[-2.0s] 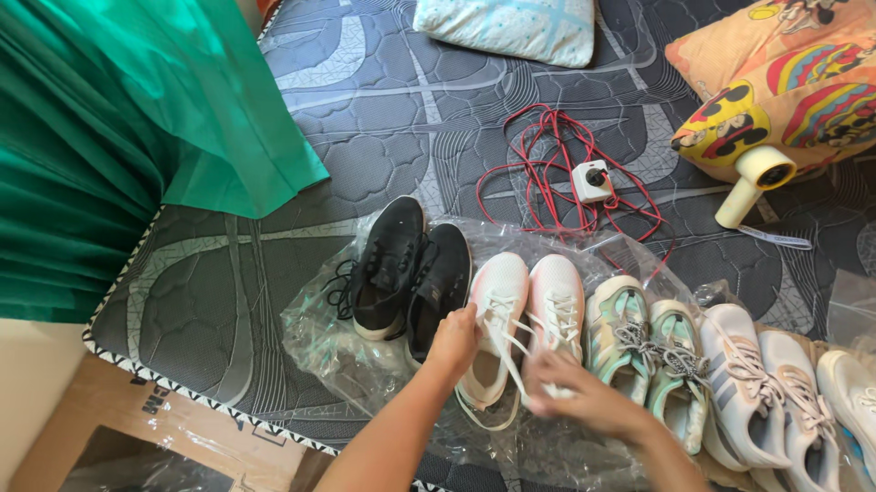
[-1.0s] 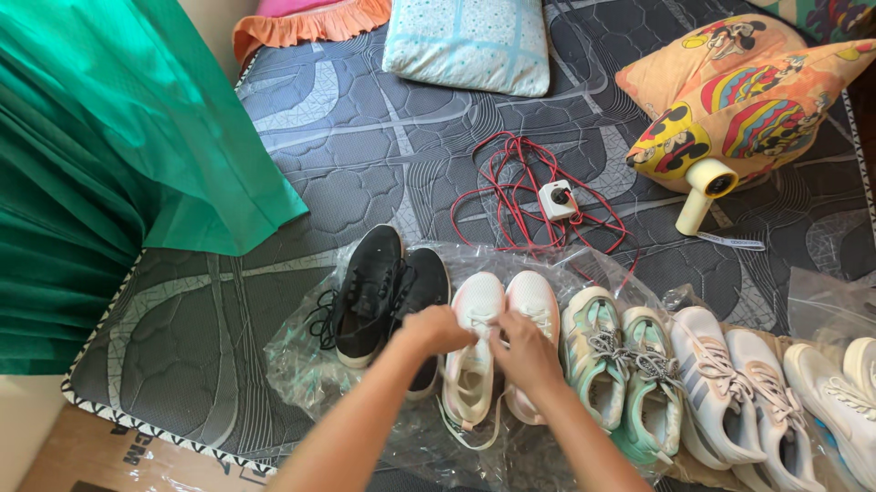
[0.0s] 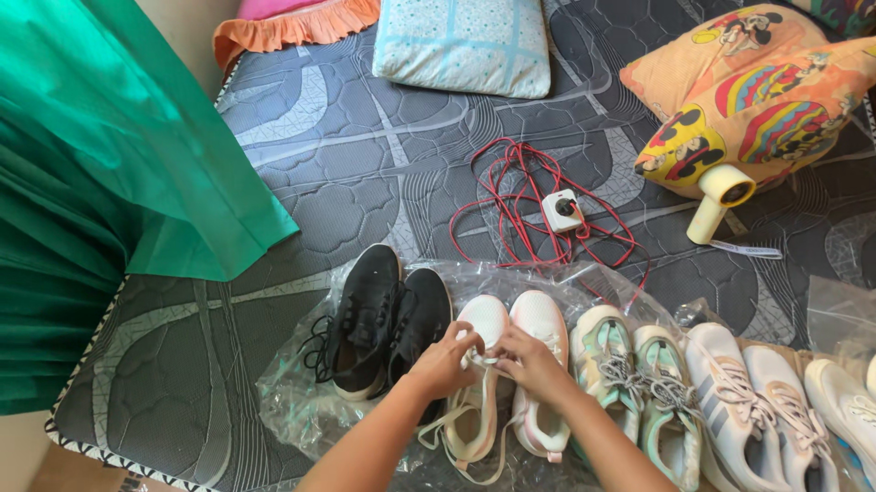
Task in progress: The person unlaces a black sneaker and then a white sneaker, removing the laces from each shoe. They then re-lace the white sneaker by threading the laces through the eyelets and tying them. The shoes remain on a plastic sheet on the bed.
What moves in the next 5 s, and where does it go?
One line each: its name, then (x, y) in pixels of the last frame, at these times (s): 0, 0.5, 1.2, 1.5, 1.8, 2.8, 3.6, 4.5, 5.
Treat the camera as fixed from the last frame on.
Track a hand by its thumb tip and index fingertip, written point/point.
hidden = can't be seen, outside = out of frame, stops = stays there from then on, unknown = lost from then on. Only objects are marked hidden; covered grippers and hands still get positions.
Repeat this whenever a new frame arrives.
white shoelace: (479, 359) (604, 342) (498, 361) (501, 364) (490, 349) (422, 344) (446, 341) stops
left hand: (472, 377)/(477, 351) (467, 377)/(469, 363) (461, 346)/(456, 320) (486, 374)/(489, 371) (455, 337)/(457, 317) (353, 303)/(355, 295) (479, 376)/(464, 367) (454, 377)/(451, 366) (459, 376)/(454, 368)
right hand: (495, 367)/(494, 356) (762, 286)/(738, 302) (507, 387)/(531, 371) (506, 390)/(524, 381) (510, 377)/(525, 369) (516, 381)/(526, 371) (485, 370)/(484, 359) (480, 373)/(483, 353) (472, 369)/(477, 361)

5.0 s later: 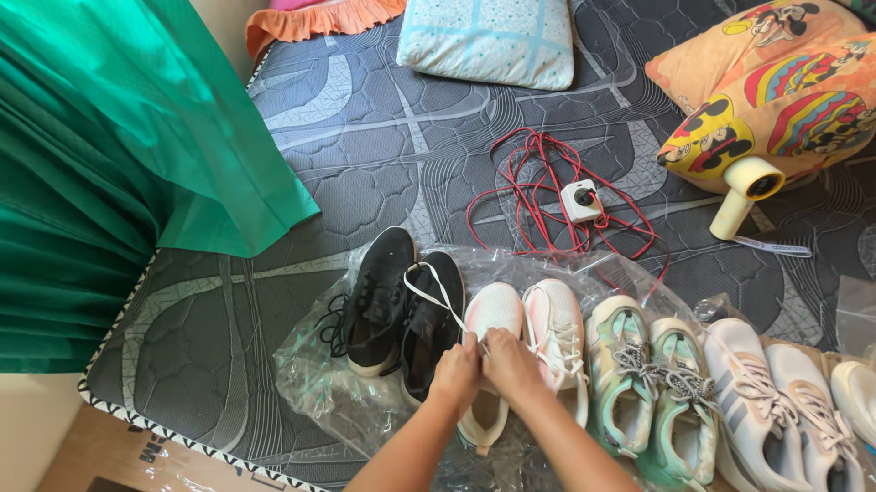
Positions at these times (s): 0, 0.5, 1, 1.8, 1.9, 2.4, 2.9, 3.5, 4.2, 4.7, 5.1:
white shoelace: (463, 325) (492, 353) (476, 338) (493, 339) (503, 348) (513, 350) (510, 346) (517, 336) (500, 342) (508, 345) (471, 331)
left hand: (475, 358)/(471, 351) (471, 355)/(469, 349) (476, 350)/(468, 346) (475, 348)/(464, 340) (470, 343)/(464, 337) (492, 351)/(504, 336) (478, 326)/(488, 314) (501, 315)/(507, 312) (488, 343)/(500, 332) (490, 349)/(495, 336) (436, 298)/(439, 290)
right hand: (488, 351)/(493, 344) (534, 423)/(529, 415) (489, 358)/(493, 358) (488, 362)/(499, 359) (504, 414)/(505, 411) (507, 364)/(522, 367) (517, 362)/(526, 366) (520, 362)/(533, 369) (485, 376)/(498, 371) (503, 369)/(509, 371) (511, 367)/(520, 371)

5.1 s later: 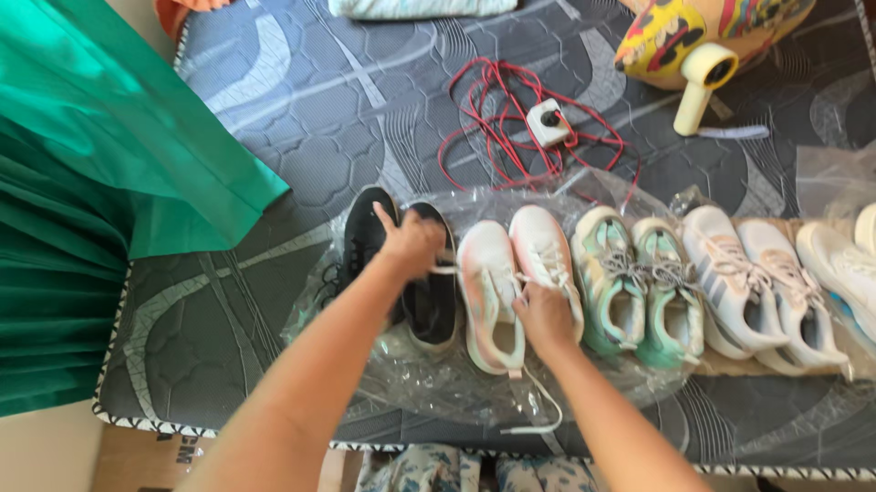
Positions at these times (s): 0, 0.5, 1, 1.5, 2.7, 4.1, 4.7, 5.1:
white shoelace: (472, 273) (500, 278) (469, 266) (460, 260) (450, 252) (458, 262) (460, 261) (451, 251)
left hand: (432, 249)/(434, 241) (494, 277)/(496, 271) (434, 230)/(433, 216) (486, 274)/(503, 267) (482, 285)/(478, 280) (471, 279)/(470, 282) (472, 276)/(471, 284) (474, 271)/(468, 280)
right hand: (517, 299)/(526, 301) (507, 307)/(515, 301) (506, 303)/(516, 301) (507, 304)/(515, 300) (495, 282)/(491, 266) (491, 292)/(490, 279) (497, 296)/(499, 288) (485, 281)/(484, 277)

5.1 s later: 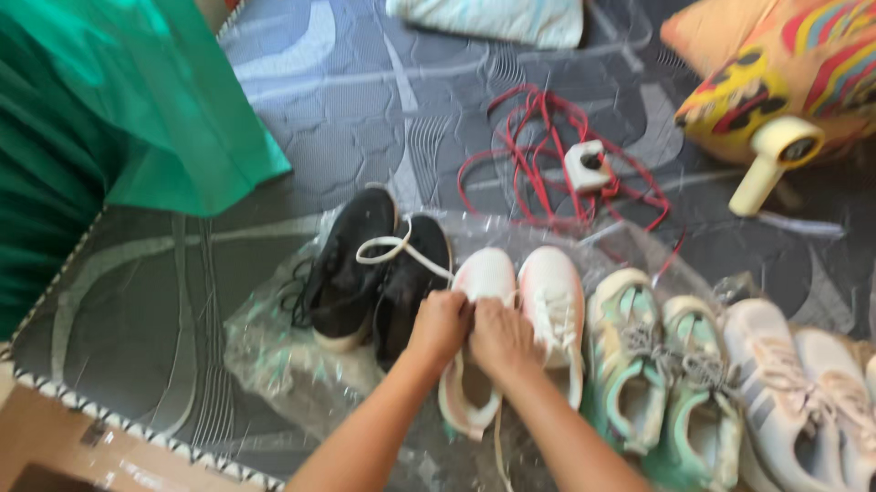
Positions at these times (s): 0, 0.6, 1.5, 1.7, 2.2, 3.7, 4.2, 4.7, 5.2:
white and pink sneaker: (476, 342) (479, 344) (477, 346) (477, 343) (485, 346) (476, 349) (497, 342) (493, 346) (507, 337)
white shoelace: (449, 280) (488, 336) (483, 316) (481, 311) (496, 355) (653, 235) (765, 107) (579, 240) (721, 103)
left hand: (471, 309)/(462, 318) (467, 305)/(463, 311) (473, 309)/(471, 312) (471, 310)/(470, 312) (473, 304)/(472, 306) (480, 327)/(494, 288) (539, 296)/(548, 258) (602, 175)/(607, 178) outside
right hand: (481, 324)/(481, 319) (503, 367)/(508, 366) (528, 308)/(521, 306) (489, 320)/(508, 295) (563, 408)/(558, 401) (585, 224)/(597, 210) (599, 241)/(641, 175) (480, 335)/(553, 297) (522, 321)/(533, 317)

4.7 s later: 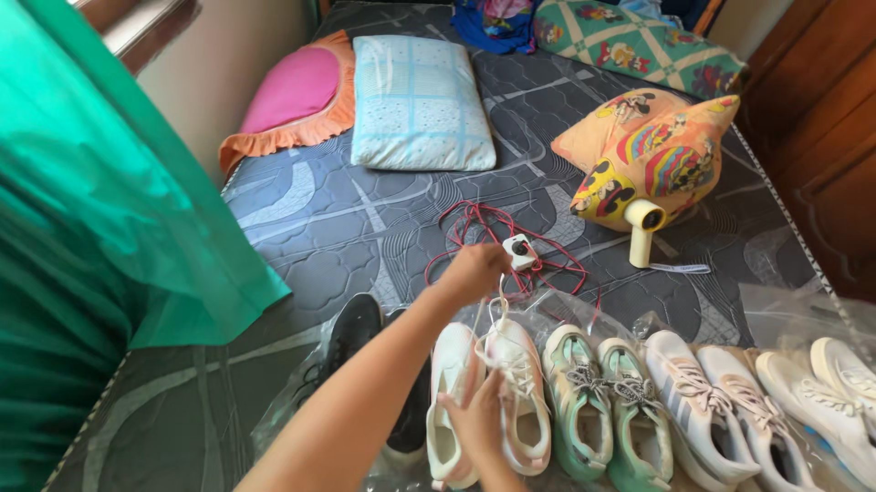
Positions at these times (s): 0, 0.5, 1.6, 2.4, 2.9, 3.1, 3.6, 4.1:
white shoelace: (495, 312) (541, 232) (469, 203) (470, 301) (443, 381) (439, 384) (425, 405) (425, 388)
left hand: (503, 264)/(508, 265) (550, 155)/(563, 159) (503, 220)/(488, 202) (457, 237)/(468, 254) (438, 321)/(437, 320) (441, 328)/(436, 321) (439, 314)/(443, 309) (519, 407)/(501, 366)
right hand: (443, 397)/(493, 355) (478, 380)/(486, 375) (458, 173)/(448, 170) (471, 353)/(462, 365) (434, 418)/(442, 420) (431, 426)/(445, 406) (576, 371)/(577, 361) (530, 395)/(519, 366)

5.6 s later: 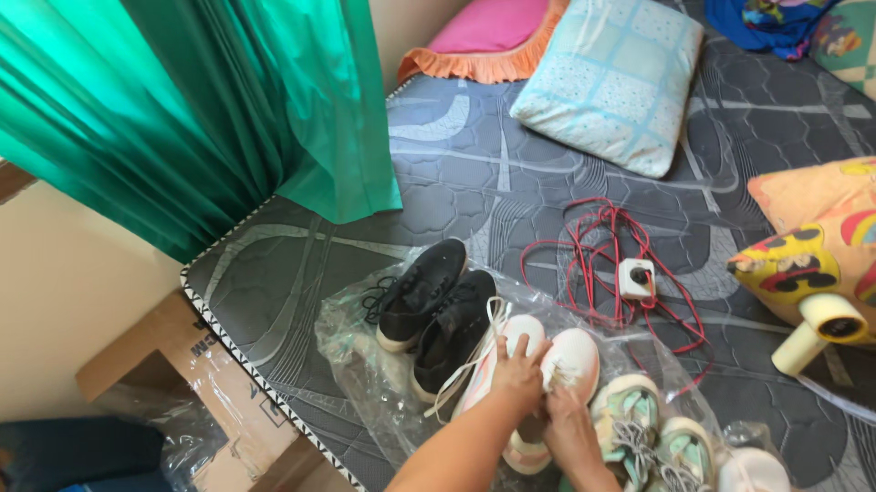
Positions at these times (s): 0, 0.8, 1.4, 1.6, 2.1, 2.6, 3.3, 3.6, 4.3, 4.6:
white and pink sneaker: (553, 396) (562, 410) (559, 406) (559, 410) (557, 409) (558, 414) (553, 408) stops
white shoelace: (558, 379) (572, 390) (568, 400) (574, 388) (569, 425) (565, 405) (556, 430) (560, 404) (565, 404) (565, 413)
left hand: (539, 409)/(535, 374) (539, 393)/(538, 384) (547, 397)/(543, 388) (542, 411)/(541, 402) (539, 395)/(540, 385) (544, 413)/(541, 409) (536, 408)/(539, 403) (540, 409)/(554, 393) (549, 406)/(550, 401) (564, 427)/(570, 402)
right hand: (552, 413)/(545, 404) (563, 421)/(562, 406) (559, 454)/(564, 451) (564, 428)/(567, 405) (591, 480)/(592, 478) (552, 428)/(560, 419) outside/(579, 485) (554, 434)/(576, 433) (573, 433)/(580, 439) (573, 442)/(579, 439)

